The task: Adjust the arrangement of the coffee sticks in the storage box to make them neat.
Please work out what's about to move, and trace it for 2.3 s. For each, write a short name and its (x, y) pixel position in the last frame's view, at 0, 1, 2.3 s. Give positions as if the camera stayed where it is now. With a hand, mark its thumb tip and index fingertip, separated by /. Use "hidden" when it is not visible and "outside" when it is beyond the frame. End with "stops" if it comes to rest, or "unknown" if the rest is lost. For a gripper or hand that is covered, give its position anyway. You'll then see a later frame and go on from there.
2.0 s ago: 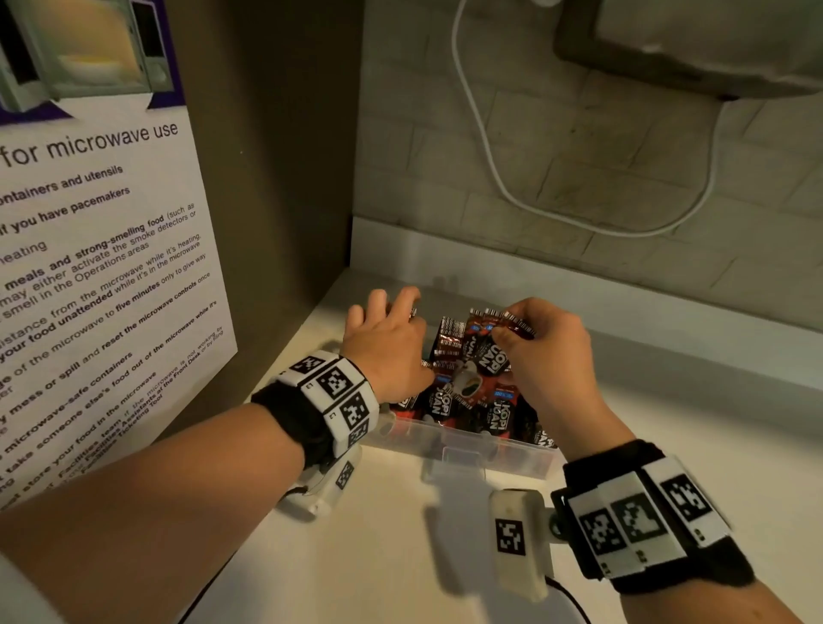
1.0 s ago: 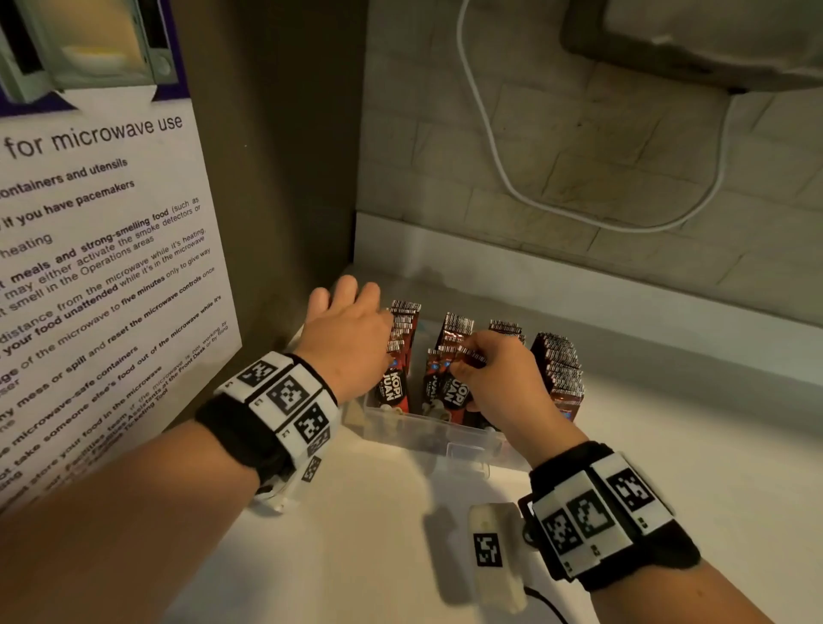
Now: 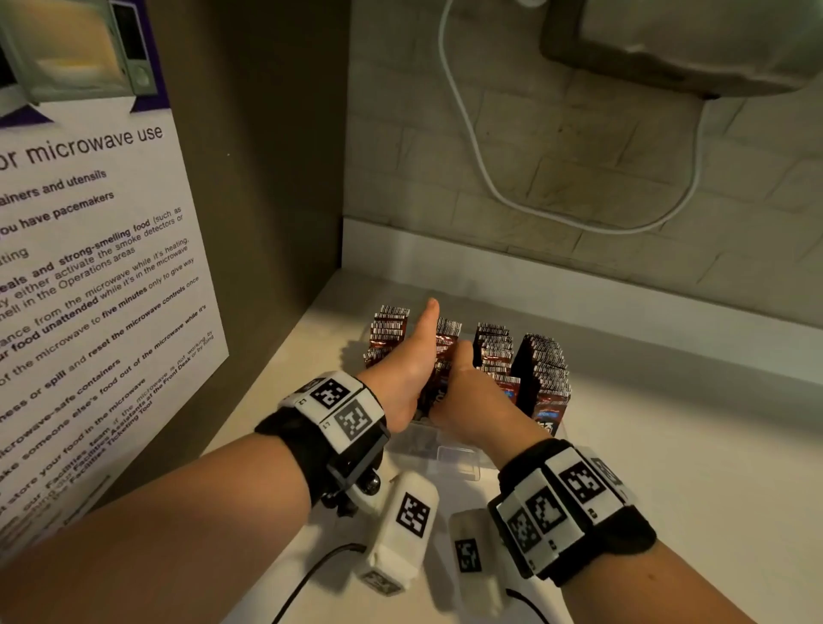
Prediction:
left hand: (439, 296)/(428, 335) (439, 296)/(441, 327) (434, 303)/(435, 320)
right hand: (439, 409)/(451, 349) (417, 389)/(462, 309) (419, 385)/(482, 306)

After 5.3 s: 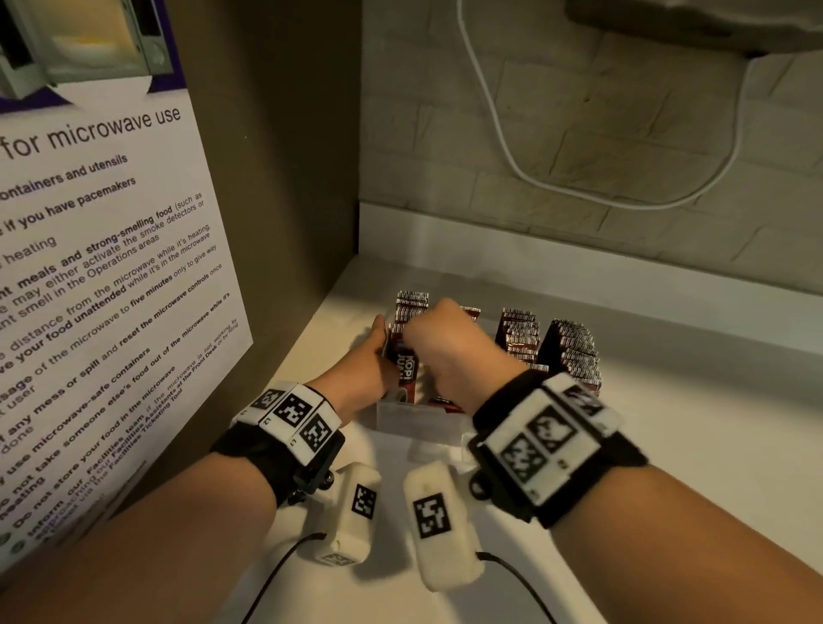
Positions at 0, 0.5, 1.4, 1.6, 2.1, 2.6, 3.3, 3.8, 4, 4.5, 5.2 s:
bunch of red and black coffee sticks: (469, 316) (469, 316) (459, 374) (461, 369) (462, 344) (460, 338) (460, 335) (463, 332) (461, 332) (465, 331) (458, 344)
bunch of red and black coffee sticks: (406, 345) (412, 317) stops
left hand: (403, 370)/(385, 315) (439, 312)/(432, 317) (476, 280)/(474, 314) (480, 267)/(458, 299) (456, 278)/(444, 313) (444, 265)/(465, 305) (451, 281)/(473, 303) (455, 280)/(457, 301) (454, 280)/(457, 303) (462, 281)/(463, 316) (447, 264)/(438, 288)
right hand: (411, 335)/(399, 344) (491, 373)/(491, 362) (475, 421)/(477, 364) (452, 420)/(478, 360) (464, 352)/(473, 357) (474, 342)/(480, 327) (462, 349)/(471, 333) (455, 353)/(466, 326) (455, 351)/(465, 330) (434, 368)/(485, 306) (451, 361)/(491, 293)

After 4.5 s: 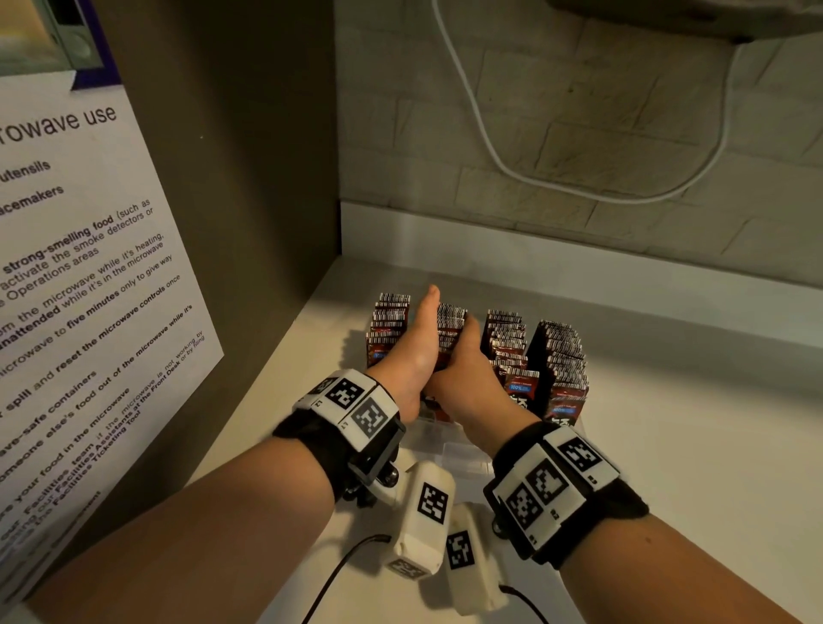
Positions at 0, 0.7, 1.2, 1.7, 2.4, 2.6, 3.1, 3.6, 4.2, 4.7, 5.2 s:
bunch of red and black coffee sticks: (511, 355) (511, 355) (511, 355) (511, 355) (514, 379) (521, 375) (530, 364) (525, 365) (524, 361) (504, 369) (504, 369)
left hand: (443, 284)/(447, 318) (425, 267)/(419, 291) unknown
right hand: (417, 374)/(470, 308) (434, 367)/(475, 294) (343, 309)/(382, 269) (368, 277)/(408, 247) (521, 401)/(522, 376) (511, 401)/(515, 371) (504, 382)/(524, 341) (490, 386)/(522, 328) (485, 364)/(524, 321) (560, 323)/(545, 304) (566, 417)/(560, 400)

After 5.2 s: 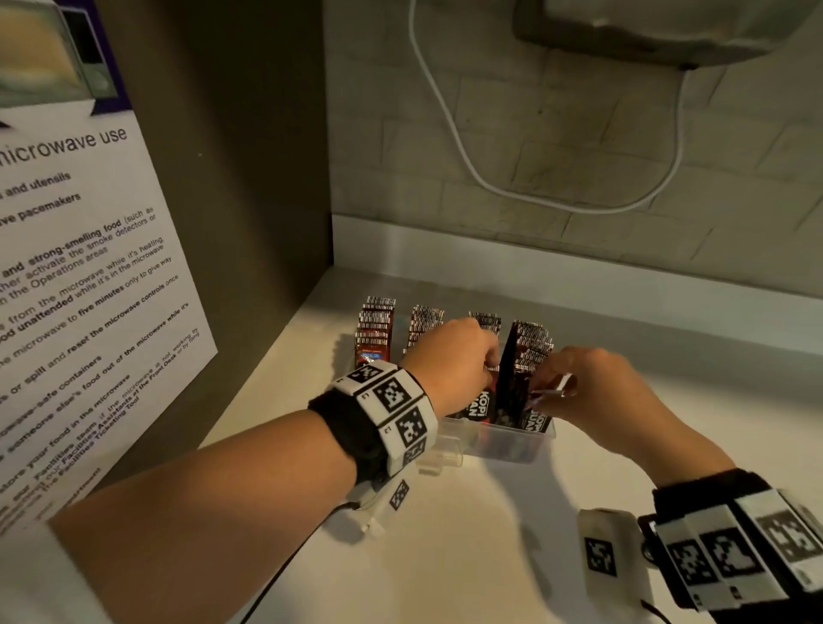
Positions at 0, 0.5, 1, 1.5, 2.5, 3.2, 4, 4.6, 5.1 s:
red and black coffee stick: (480, 399) (422, 326) (368, 373) hidden hidden hidden hidden hidden hidden
red and black coffee stick: (540, 409) (539, 401) (456, 350) (360, 375) (359, 371) hidden hidden hidden hidden
bunch of red and black coffee sticks: (485, 329) (485, 329) (485, 329) (485, 329) (485, 329) (485, 329) (477, 354) (478, 344) (471, 353)
left hand: (489, 370)/(497, 364) (426, 275)/(436, 269) (380, 346)/(387, 339) (343, 315)/(353, 275) (358, 371)/(372, 311) (448, 307)/(460, 297) (469, 294)/(469, 327) (469, 286)/(471, 319) (499, 279)/(494, 269)
right hand: (534, 407)/(528, 392) (538, 385)/(530, 379) (469, 328)/(466, 317) (363, 359)/(355, 348) (375, 373)/(371, 373) (485, 337)/(481, 315) (475, 385)/(467, 372) (463, 384)/(497, 322) (545, 350)/(533, 329)

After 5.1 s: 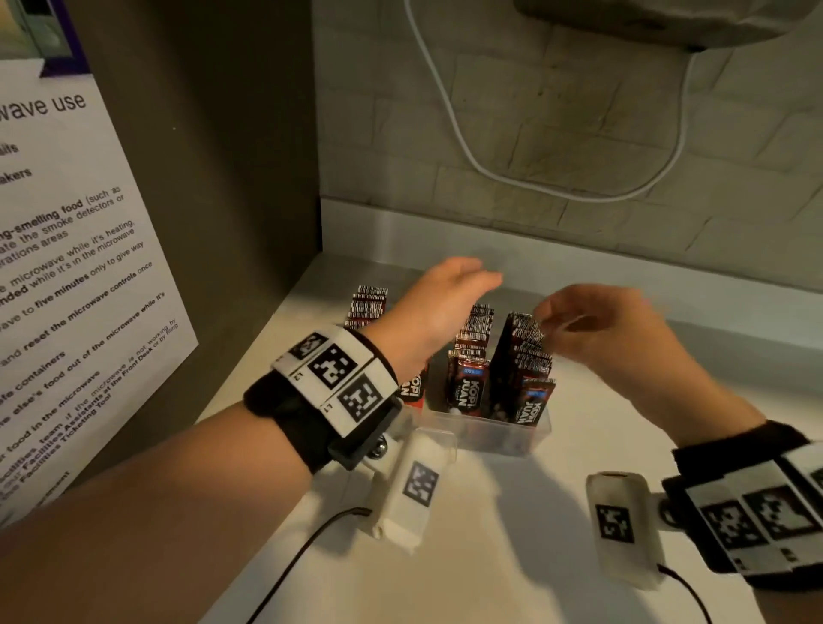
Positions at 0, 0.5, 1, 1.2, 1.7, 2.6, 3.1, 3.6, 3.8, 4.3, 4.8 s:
red and black coffee stick: (531, 403) (507, 365) (350, 375) (356, 375) (354, 361) (358, 371) stops
bunch of red and black coffee sticks: (525, 359) (525, 359) (525, 359) (525, 359) (525, 359) (525, 359) (541, 370) (544, 367) (530, 341) stops
left hand: (498, 270)/(492, 258) (420, 323)/(429, 304) (341, 362)/(342, 306) (359, 399)/(377, 366) (357, 377)/(371, 336) (457, 265)/(452, 265) (534, 278)/(534, 313) (538, 284)/(563, 326) (507, 240)/(507, 263) (464, 275)/(476, 303) (473, 279)/(488, 325)
right hand: (544, 344)/(533, 323) (518, 337)/(516, 333) (354, 353)/(352, 349) (355, 351)/(368, 328) (349, 379)/(356, 387) (566, 289)/(584, 288) (580, 308)/(532, 340) (566, 302)/(522, 320) (623, 277)/(586, 274) (498, 299)/(457, 319) (488, 290)/(460, 310)

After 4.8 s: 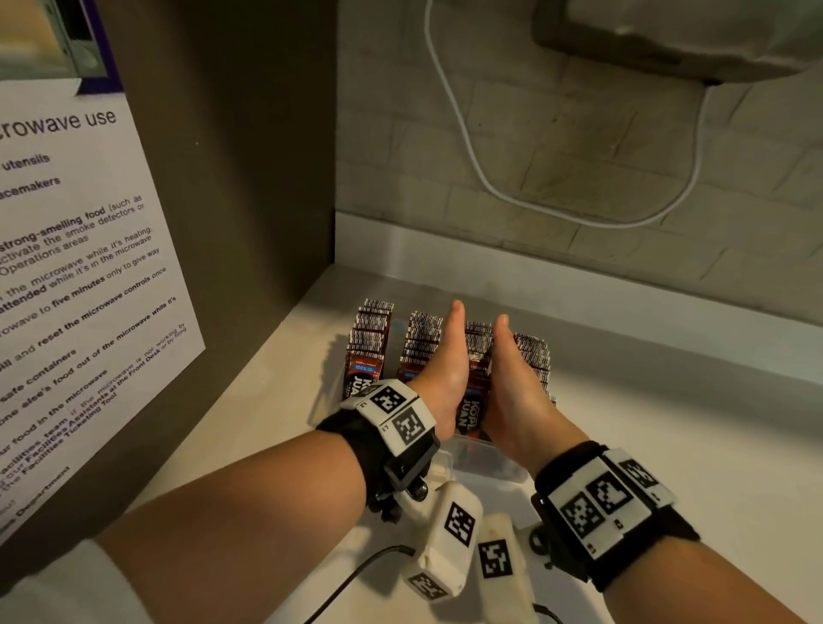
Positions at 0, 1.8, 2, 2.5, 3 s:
bunch of red and black coffee sticks: (475, 369) (459, 410) stops
left hand: (477, 299)/(491, 345) (378, 211)/(394, 243) (324, 186)/(340, 216) (337, 269)/(363, 309) (340, 282)/(387, 317)
right hand: (492, 310)/(464, 329) (472, 248)/(467, 271) (435, 224)/(427, 257) (355, 261)/(372, 302) (345, 267)/(367, 303)

